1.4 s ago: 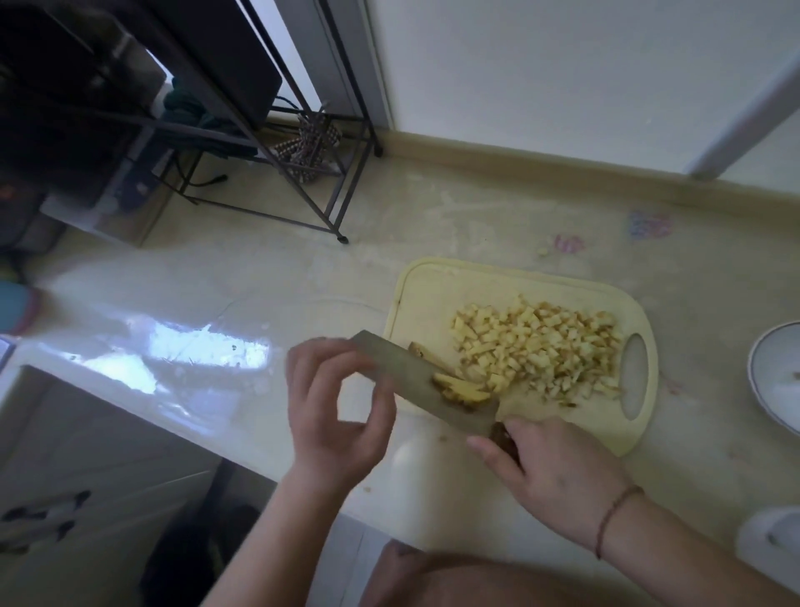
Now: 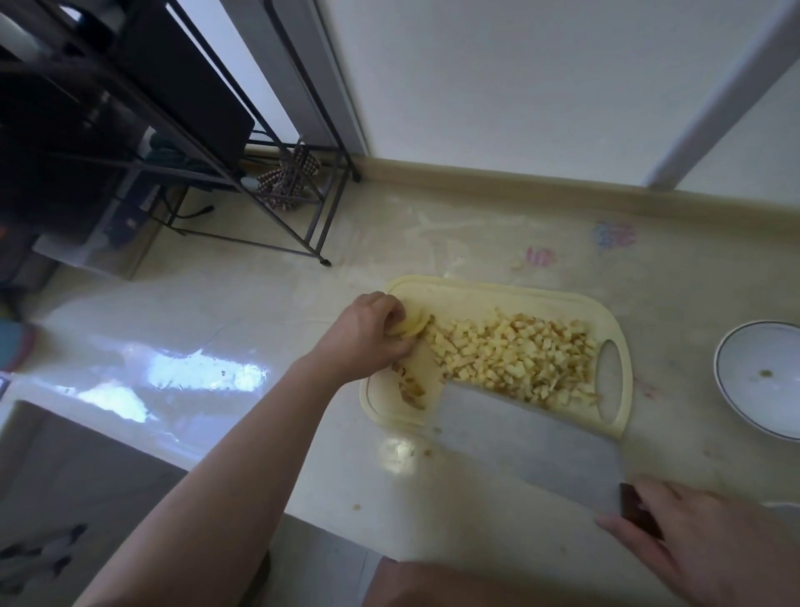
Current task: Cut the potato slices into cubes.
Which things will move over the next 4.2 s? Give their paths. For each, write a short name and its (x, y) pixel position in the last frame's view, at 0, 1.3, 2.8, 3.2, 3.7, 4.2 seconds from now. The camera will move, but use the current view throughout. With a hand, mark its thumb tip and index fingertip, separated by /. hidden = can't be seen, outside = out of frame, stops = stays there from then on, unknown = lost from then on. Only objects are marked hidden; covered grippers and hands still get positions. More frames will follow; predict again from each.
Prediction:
cleaver with dark wooden handle: (538, 453) (551, 360) (512, 372) (512, 370) (510, 374) (512, 378)
bunch of potato strips with skin: (410, 390) (453, 401) (439, 403) stops
left hand: (408, 340)/(398, 322) (441, 372)/(426, 350) (406, 303)/(403, 298) (407, 307)/(404, 303) (387, 383)/(393, 380) (414, 403)/(406, 388)
right hand: (597, 499)/(638, 493) (602, 433)/(631, 475) (563, 444)/(576, 473) (569, 441)/(581, 468) (564, 442)/(582, 472) (567, 455)/(586, 488)

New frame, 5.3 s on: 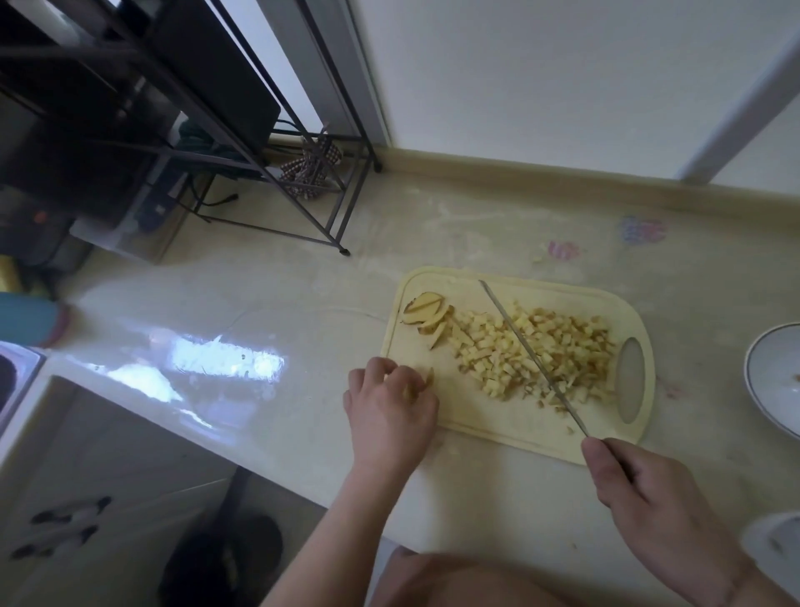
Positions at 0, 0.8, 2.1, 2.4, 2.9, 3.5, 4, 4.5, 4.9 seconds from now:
cleaver with dark wooden handle: (541, 369) (529, 374) (460, 406) (463, 410) (455, 384) (453, 406) (439, 392) (443, 403) (443, 381)
bunch of potato strips with skin: (425, 380) (404, 388) (438, 383) (439, 383) (435, 384) (434, 386) (430, 384) (430, 387) (430, 392)
left hand: (421, 388)/(419, 386) (381, 361)/(391, 364) (430, 390)/(437, 383) (432, 390)/(435, 387) (428, 394)/(432, 385) (427, 398)/(431, 392) (422, 396)/(429, 387) (421, 401)/(424, 395) (422, 401)/(426, 395)
right hand: (597, 448)/(614, 493) (585, 452)/(598, 480) (503, 455)/(538, 498) (514, 464)/(554, 509) (503, 432)/(546, 484) (504, 448)/(552, 503) (479, 439)/(523, 485) (490, 458)/(539, 506) (487, 423)/(524, 480)

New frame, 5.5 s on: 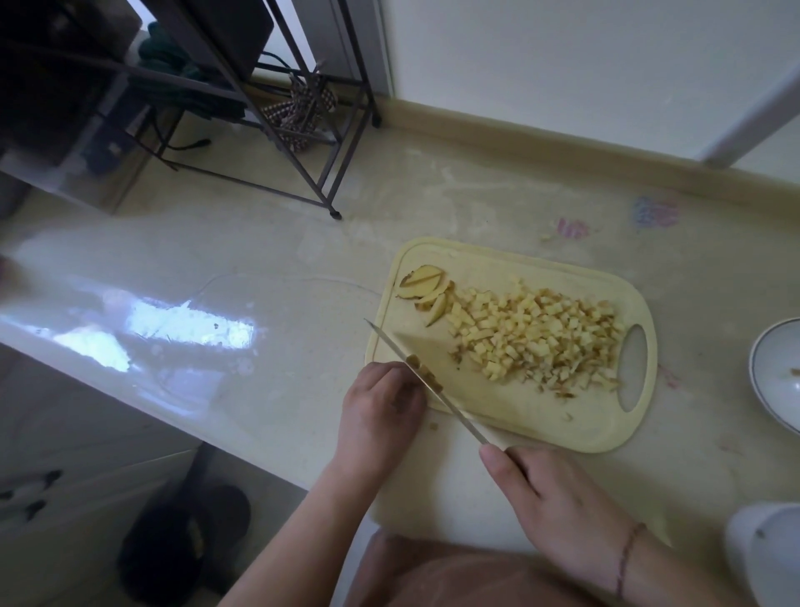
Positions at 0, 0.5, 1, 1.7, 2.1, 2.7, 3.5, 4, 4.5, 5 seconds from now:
cleaver with dark wooden handle: (438, 393) (444, 361) (424, 387) (421, 375) (488, 377) (534, 392) (524, 423) (537, 437) (550, 386) (483, 388)
potato strips: hidden hidden hidden hidden hidden (448, 299) (415, 323) (396, 336) (414, 350) (434, 367)
left hand: (410, 386)/(415, 381) (410, 385)/(413, 381) (407, 389)/(407, 388) (406, 386)/(412, 379) (432, 373)/(435, 373) (484, 361)/(465, 356) (443, 307)/(429, 291) (399, 332)/(391, 316) (403, 300)/(405, 290) (412, 382)/(423, 373)
right hand: (485, 450)/(535, 495) (492, 409)/(521, 464) (473, 439)/(522, 483) (469, 425)/(514, 468) (553, 427)/(585, 462) (570, 437)/(613, 452) (593, 481)/(607, 462) (589, 506)/(611, 520) (625, 482)/(616, 496) (529, 440)/(567, 494)

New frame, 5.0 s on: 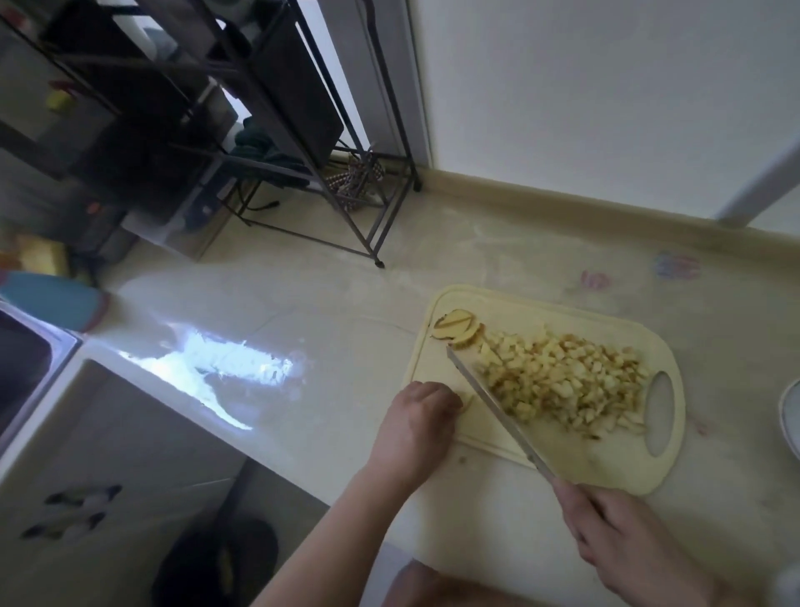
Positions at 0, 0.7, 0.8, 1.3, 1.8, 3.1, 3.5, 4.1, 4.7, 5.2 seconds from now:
cleaver with dark wooden handle: (509, 423) (484, 413) (500, 404) (495, 421) (487, 404) (519, 399) (542, 405) (566, 435) (577, 438) (566, 434)
potato strips: (464, 403) (462, 404) (460, 404) (467, 404) (464, 406) (486, 392) hidden hidden hidden hidden
left hand: (443, 416)/(453, 408) (458, 408)/(459, 404) (457, 409)/(458, 407) (462, 405)/(464, 406) (458, 408)/(463, 406) (472, 400)/(473, 393) (444, 388)/(436, 381) (535, 370)/(528, 364) (444, 337)/(473, 309) (470, 343)/(465, 326)
right hand: (552, 474)/(591, 531) (537, 459)/(578, 508) (547, 455)/(591, 507) (548, 470)/(588, 518) (532, 447)/(581, 497) (571, 462)/(612, 512) (611, 481)/(646, 500) (596, 487)/(638, 501) (629, 491)/(695, 532) (625, 492)/(659, 535)

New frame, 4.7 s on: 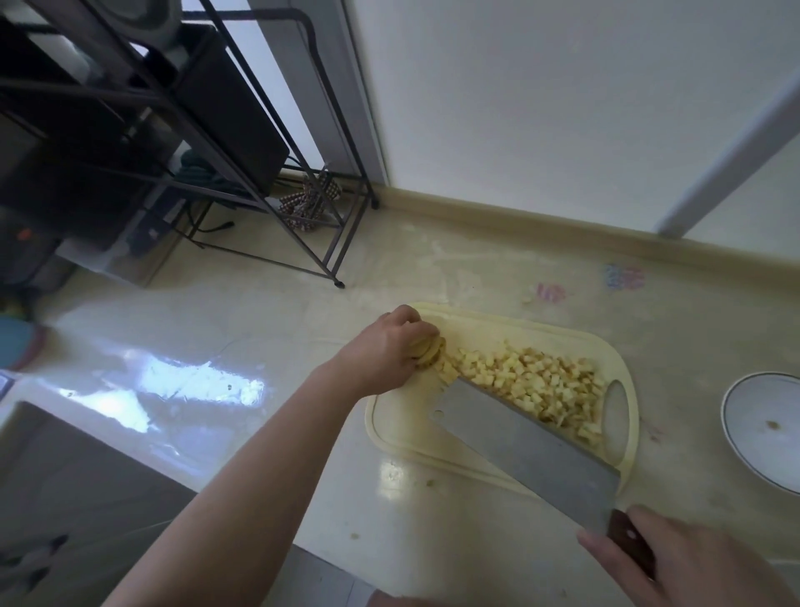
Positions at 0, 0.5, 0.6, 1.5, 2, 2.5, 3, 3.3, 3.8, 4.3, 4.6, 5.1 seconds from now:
cleaver with dark wooden handle: (535, 458) (526, 454) (534, 448) (444, 435) (435, 448) (448, 456) (416, 430) (462, 415) (453, 424) (448, 433) (451, 434) (444, 431)
potato slice: (430, 354) (430, 355) (431, 355) (427, 425) (435, 449) (438, 451) (440, 448) (434, 443) (421, 408) (422, 406) (422, 406) hidden
left hand: (407, 357)/(434, 327) (433, 362)/(428, 345) (434, 357)/(429, 343) (431, 444)/(428, 439) (424, 445)/(424, 443) (427, 445)/(428, 440) (426, 445)/(428, 439) (425, 440)/(426, 422) (417, 417)/(413, 405) (412, 412)/(422, 403) (414, 411)/(423, 404) (411, 419)/(413, 415)
right hand: (585, 511)/(648, 546) (581, 511)/(617, 550) (572, 517)/(606, 548) (488, 493)/(503, 534) (484, 490)/(537, 532) (499, 501)/(558, 530) (457, 464)/(519, 503) (508, 456)/(558, 511) (490, 463)/(536, 512) (493, 480)/(549, 521) (496, 482)/(542, 525) (492, 477)/(539, 524)

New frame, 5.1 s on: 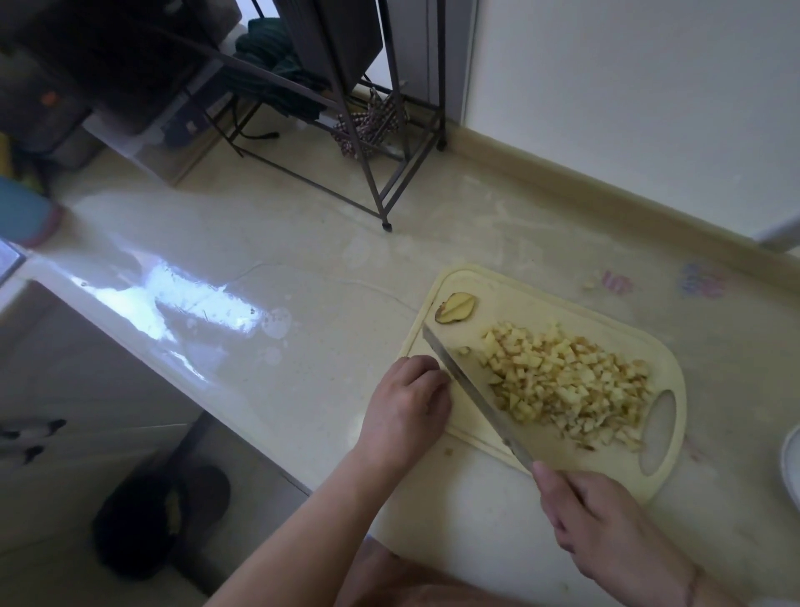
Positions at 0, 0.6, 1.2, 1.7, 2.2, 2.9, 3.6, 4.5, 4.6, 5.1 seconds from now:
cleaver with dark wooden handle: (484, 405) (468, 399) (473, 423) (471, 415) (463, 423) (513, 407) (566, 425) (566, 465) (565, 464) (586, 466)
left hand: (440, 385)/(443, 381) (437, 382)/(444, 380) (432, 391)/(436, 385) (430, 391)/(434, 386) (420, 397)/(416, 396) (433, 387)/(435, 387) (508, 379)/(509, 373) (452, 317)/(469, 295) (453, 316)/(463, 299) (455, 315)/(481, 280)
right hand: (535, 465)/(569, 521) (513, 454)/(551, 510) (527, 485)/(559, 527) (515, 475)/(553, 524) (512, 487)/(550, 535) (557, 469)/(584, 526) (600, 482)/(624, 501) (606, 530)/(620, 539) (622, 524)/(632, 561) (658, 573)/(646, 554)

